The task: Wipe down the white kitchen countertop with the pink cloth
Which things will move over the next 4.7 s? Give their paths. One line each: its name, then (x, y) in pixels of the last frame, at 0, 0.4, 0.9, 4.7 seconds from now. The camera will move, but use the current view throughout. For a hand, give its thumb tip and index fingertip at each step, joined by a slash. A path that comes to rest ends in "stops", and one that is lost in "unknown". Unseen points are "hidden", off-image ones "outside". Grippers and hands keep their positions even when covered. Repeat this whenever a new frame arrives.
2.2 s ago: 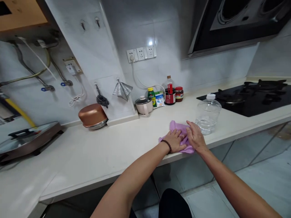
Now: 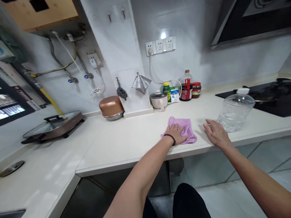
pink cloth: (180, 130) (115, 129) (113, 129) (163, 135)
left hand: (188, 136)/(182, 126) (119, 131)/(116, 127) (122, 127)/(118, 126) (176, 142)/(169, 132)

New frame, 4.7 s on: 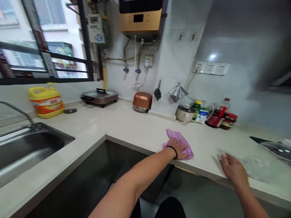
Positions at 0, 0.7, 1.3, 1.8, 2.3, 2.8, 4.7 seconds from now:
pink cloth: (179, 145) (133, 122) (156, 133) (178, 143) (154, 125) (134, 120) (112, 118)
left hand: (190, 157)/(186, 145) (133, 124)/(132, 121) unknown

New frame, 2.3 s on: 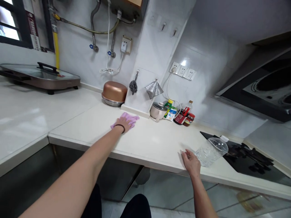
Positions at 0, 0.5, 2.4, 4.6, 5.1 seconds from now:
pink cloth: (126, 121) (101, 115) (65, 110) (148, 131) (141, 136)
left hand: (133, 124)/(131, 120) (111, 117)/(107, 113) (83, 114)/(74, 108) (155, 140)/(151, 132) (142, 145)/(142, 136)

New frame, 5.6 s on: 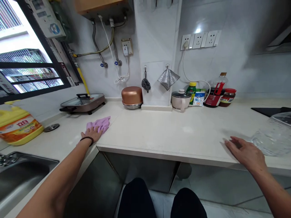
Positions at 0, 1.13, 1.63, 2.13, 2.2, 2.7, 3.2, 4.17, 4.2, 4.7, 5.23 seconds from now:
pink cloth: (98, 127) (201, 130) (138, 116) (110, 123) (111, 124) (172, 130) (206, 131) (109, 121) (106, 121) (146, 128) (216, 141)
left hand: (103, 129)/(99, 126) (210, 139)/(205, 130) (143, 118)/(140, 115) (114, 126)/(112, 122) (116, 127)/(114, 123) (181, 141)/(177, 130) (212, 139)/(208, 130) unknown
right hand: (226, 142)/(230, 141) (231, 140)/(232, 139) (232, 140)/(233, 140) (230, 139)/(230, 140) (229, 139)/(230, 140) (229, 139)/(230, 139) (231, 140)/(232, 140) (231, 140)/(233, 141) (231, 140)/(233, 141) (231, 139)/(229, 138) (233, 138)/(230, 137)

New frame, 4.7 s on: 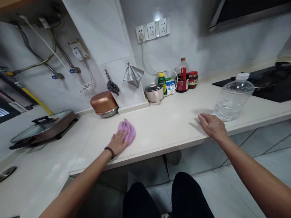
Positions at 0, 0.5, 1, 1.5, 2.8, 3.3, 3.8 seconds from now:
pink cloth: (126, 132) (189, 122) (131, 121) (71, 148) (157, 112) (122, 126) (84, 142)
left hand: (129, 140)/(127, 132) (202, 132)/(196, 121) (133, 125)/(131, 120) (75, 152)/(72, 149) (161, 116)/(158, 112) unknown

